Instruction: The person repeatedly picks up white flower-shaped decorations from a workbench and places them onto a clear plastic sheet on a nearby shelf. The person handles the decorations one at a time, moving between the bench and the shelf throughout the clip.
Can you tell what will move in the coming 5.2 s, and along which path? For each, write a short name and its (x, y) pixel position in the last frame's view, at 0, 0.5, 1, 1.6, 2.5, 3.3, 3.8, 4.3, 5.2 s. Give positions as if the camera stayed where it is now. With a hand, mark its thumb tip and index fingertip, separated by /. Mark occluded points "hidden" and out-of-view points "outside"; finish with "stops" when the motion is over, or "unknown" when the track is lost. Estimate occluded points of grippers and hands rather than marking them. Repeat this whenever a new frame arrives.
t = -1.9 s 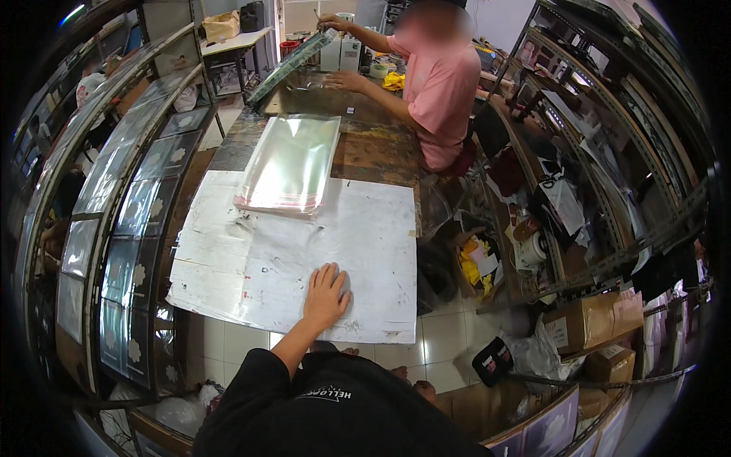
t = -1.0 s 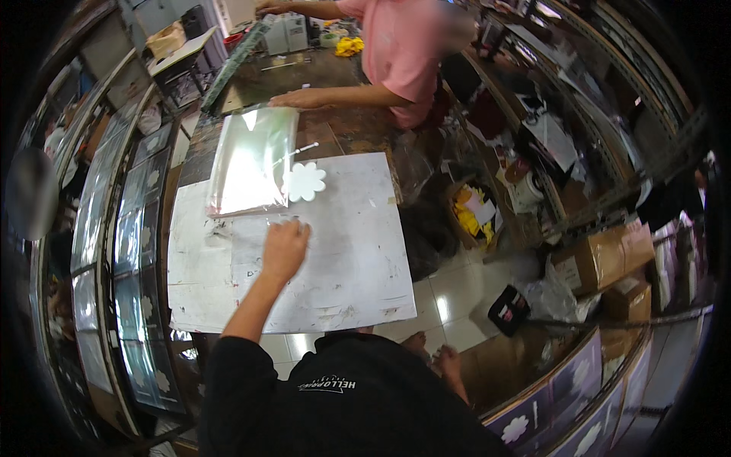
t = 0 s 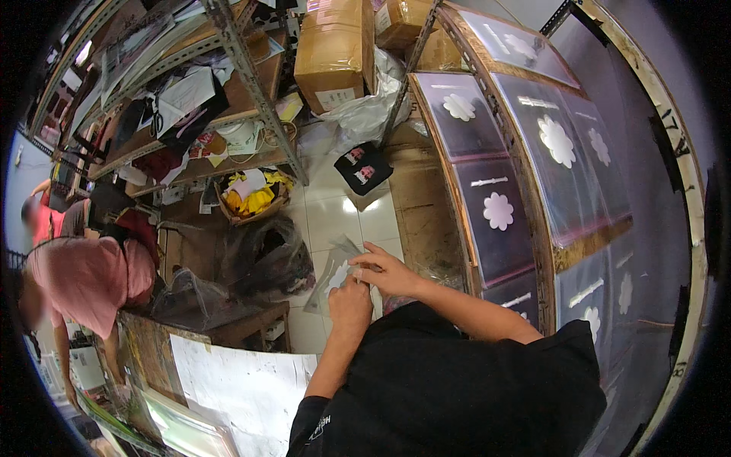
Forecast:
clear plastic sheet with white flower print: (337, 272) (346, 220) (389, 99) (460, 107) (458, 113) stops
left hand: (360, 289)/(360, 279) (377, 249)/(363, 220) (383, 270)/(374, 250) (366, 295)/(356, 285) (362, 307)/(353, 298) (364, 321)/(354, 309) (326, 379)/(315, 368) (295, 432)/(279, 434) (279, 425)/(262, 426)
right hand: (358, 276)/(353, 263) (360, 209)/(355, 192) (450, 128)/(453, 110) (485, 158)/(496, 154) (486, 159)/(501, 154) (482, 155)/(495, 153) (386, 254)/(386, 250) (387, 308)/(385, 303) (406, 327)/(406, 321)

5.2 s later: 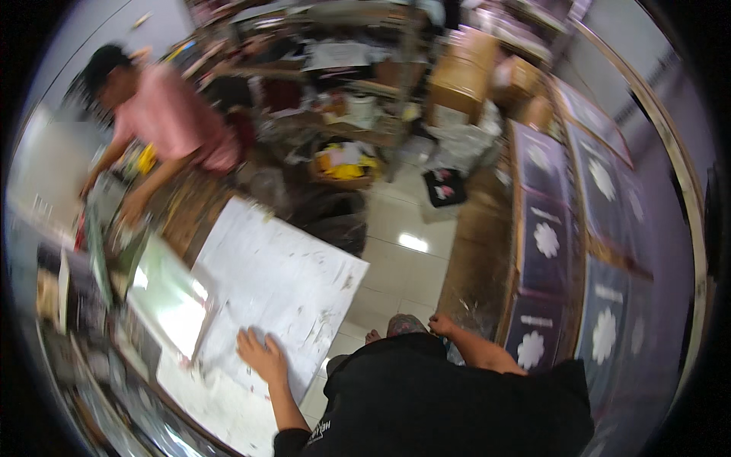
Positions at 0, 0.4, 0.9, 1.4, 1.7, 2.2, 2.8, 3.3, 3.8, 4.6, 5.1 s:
clear plastic sheet with white flower print: hidden (84, 320) (84, 320) (143, 318) (217, 310) (385, 243) (534, 229) (591, 270) (597, 270) (583, 247) hidden
left hand: (267, 337)/(250, 329) (273, 333)/(255, 326) (236, 331)/(209, 326) (225, 317)/(225, 313) (317, 314)/(320, 293) (410, 316)/(414, 297) (331, 286)/(324, 278) (335, 280)/(323, 276) (332, 284)/(314, 278) (329, 282)/(320, 278) (343, 299)/(341, 288)
right hand: (427, 325)/(429, 321) (427, 306)/(427, 301) (430, 305)/(428, 303) (429, 310)/(428, 307) (389, 298)/(379, 286) (427, 261)/(418, 249) (571, 260)/(581, 247) (597, 313)/(607, 311) (598, 313)/(610, 312) (567, 280)/(571, 273) (414, 304)/(411, 297)

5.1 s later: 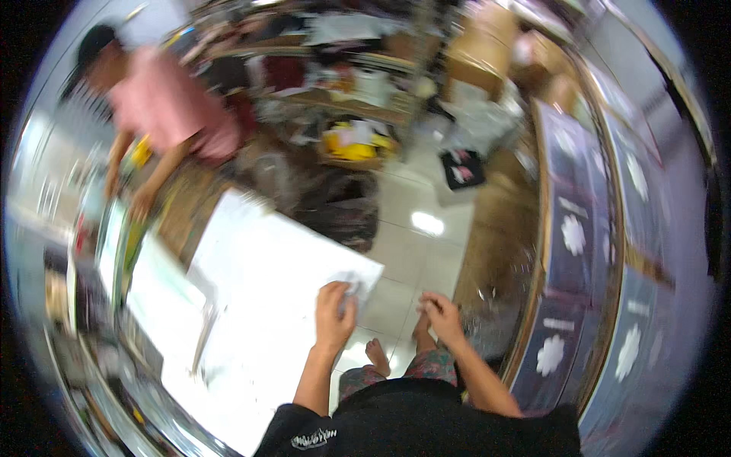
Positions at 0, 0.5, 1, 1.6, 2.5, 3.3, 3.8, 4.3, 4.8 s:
clear plastic sheet with white flower print: hidden (112, 259) (112, 259) (150, 279) (324, 328) (540, 207) (568, 234) stops
left hand: (349, 303)/(346, 290) (280, 368)/(266, 358) (277, 365)/(263, 355) (171, 327)/(153, 314) (389, 376)/(392, 364) (325, 315)/(318, 303) stops
right hand: (429, 303)/(425, 294) (418, 332)/(417, 324) (405, 333)/(404, 325) (420, 339)/(418, 333) (401, 330)/(395, 315) (580, 248)/(591, 230) (568, 291)/(581, 295) (568, 291)/(581, 297) (569, 297)/(579, 300)

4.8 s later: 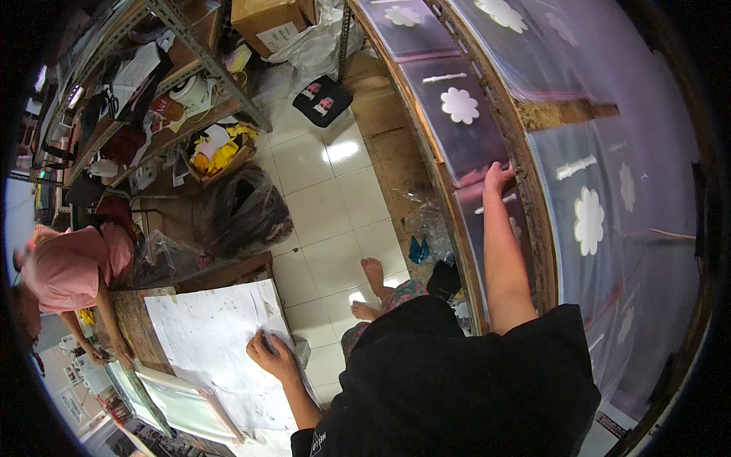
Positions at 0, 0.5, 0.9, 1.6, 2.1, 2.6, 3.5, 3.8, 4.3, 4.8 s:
clear plastic sheet with white flower print: hidden hidden hidden (147, 440) (147, 440) (147, 440) (209, 421) (263, 429) (378, 373) (527, 222)
left hand: (271, 337)/(259, 332) (271, 334)/(260, 328) (276, 381)/(265, 374) (286, 416)/(268, 416) (285, 414)/(267, 414) (221, 436)/(204, 450) (256, 413)/(254, 412) (324, 408)/(319, 404) (328, 409)/(321, 401) (306, 401)/(291, 397)
right hand: (495, 167)/(508, 163) (435, 195)/(439, 184) (383, 287)/(381, 280) (394, 310)/(392, 305) (397, 323)/(396, 317) (408, 318)/(409, 313) (374, 350)/(368, 339) (330, 393)/(315, 382) (450, 303)/(447, 272) (565, 257)/(576, 240)

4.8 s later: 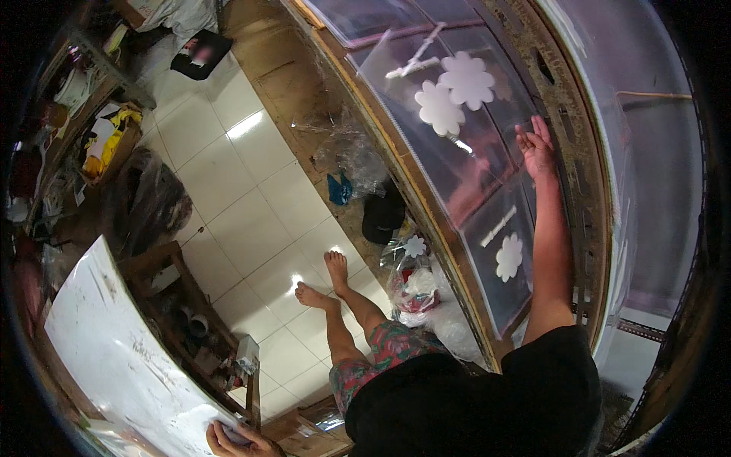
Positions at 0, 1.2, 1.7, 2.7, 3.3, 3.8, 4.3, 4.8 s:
clear plastic sheet with white flower print: hidden hidden hidden (241, 437) (429, 215) (450, 119) (436, 110) (447, 116)
left hand: (236, 423)/(215, 422) (250, 417)/(228, 415) (186, 456)/outside (366, 409)/(342, 397) (254, 420)/(226, 417) stops
right hand: (528, 137)/(533, 117) (528, 138)/(536, 132) (343, 179)/(330, 156) (342, 318)/(316, 305) (470, 124)/(464, 93) (482, 164)/(489, 153) (478, 159)/(484, 152) (478, 167)/(482, 155)

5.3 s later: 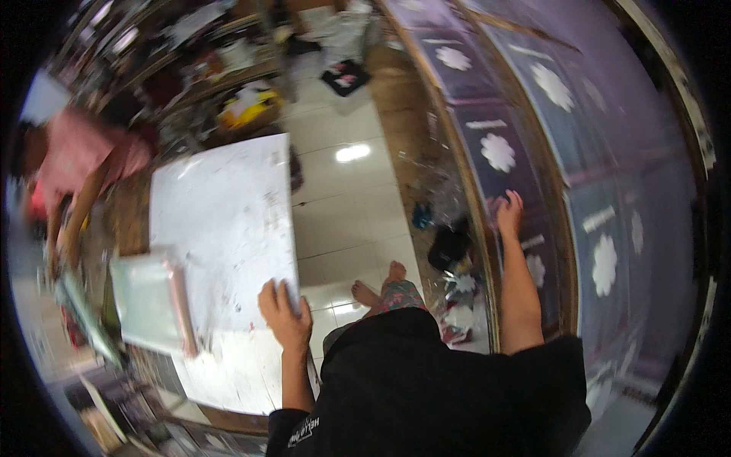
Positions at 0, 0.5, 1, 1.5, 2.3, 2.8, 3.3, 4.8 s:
clear plastic sheet with white flower print: hidden hidden hidden hidden (88, 333) (88, 333) (138, 307) (534, 264)
left hand: (300, 299)/(282, 283) (309, 294)/(288, 278) (246, 343)/(230, 337) (242, 335)/(227, 329) (259, 334)/(240, 329) (236, 347)/(214, 344) (178, 324)/(166, 312) (349, 357)/(344, 342)
right hand: (504, 201)/(507, 192) (390, 271)/(385, 263) (435, 279)/(437, 274) (415, 328)/(416, 319) (424, 314)/(423, 307) (404, 311)/(404, 304) (422, 313)/(423, 307) (578, 301)/(582, 286)

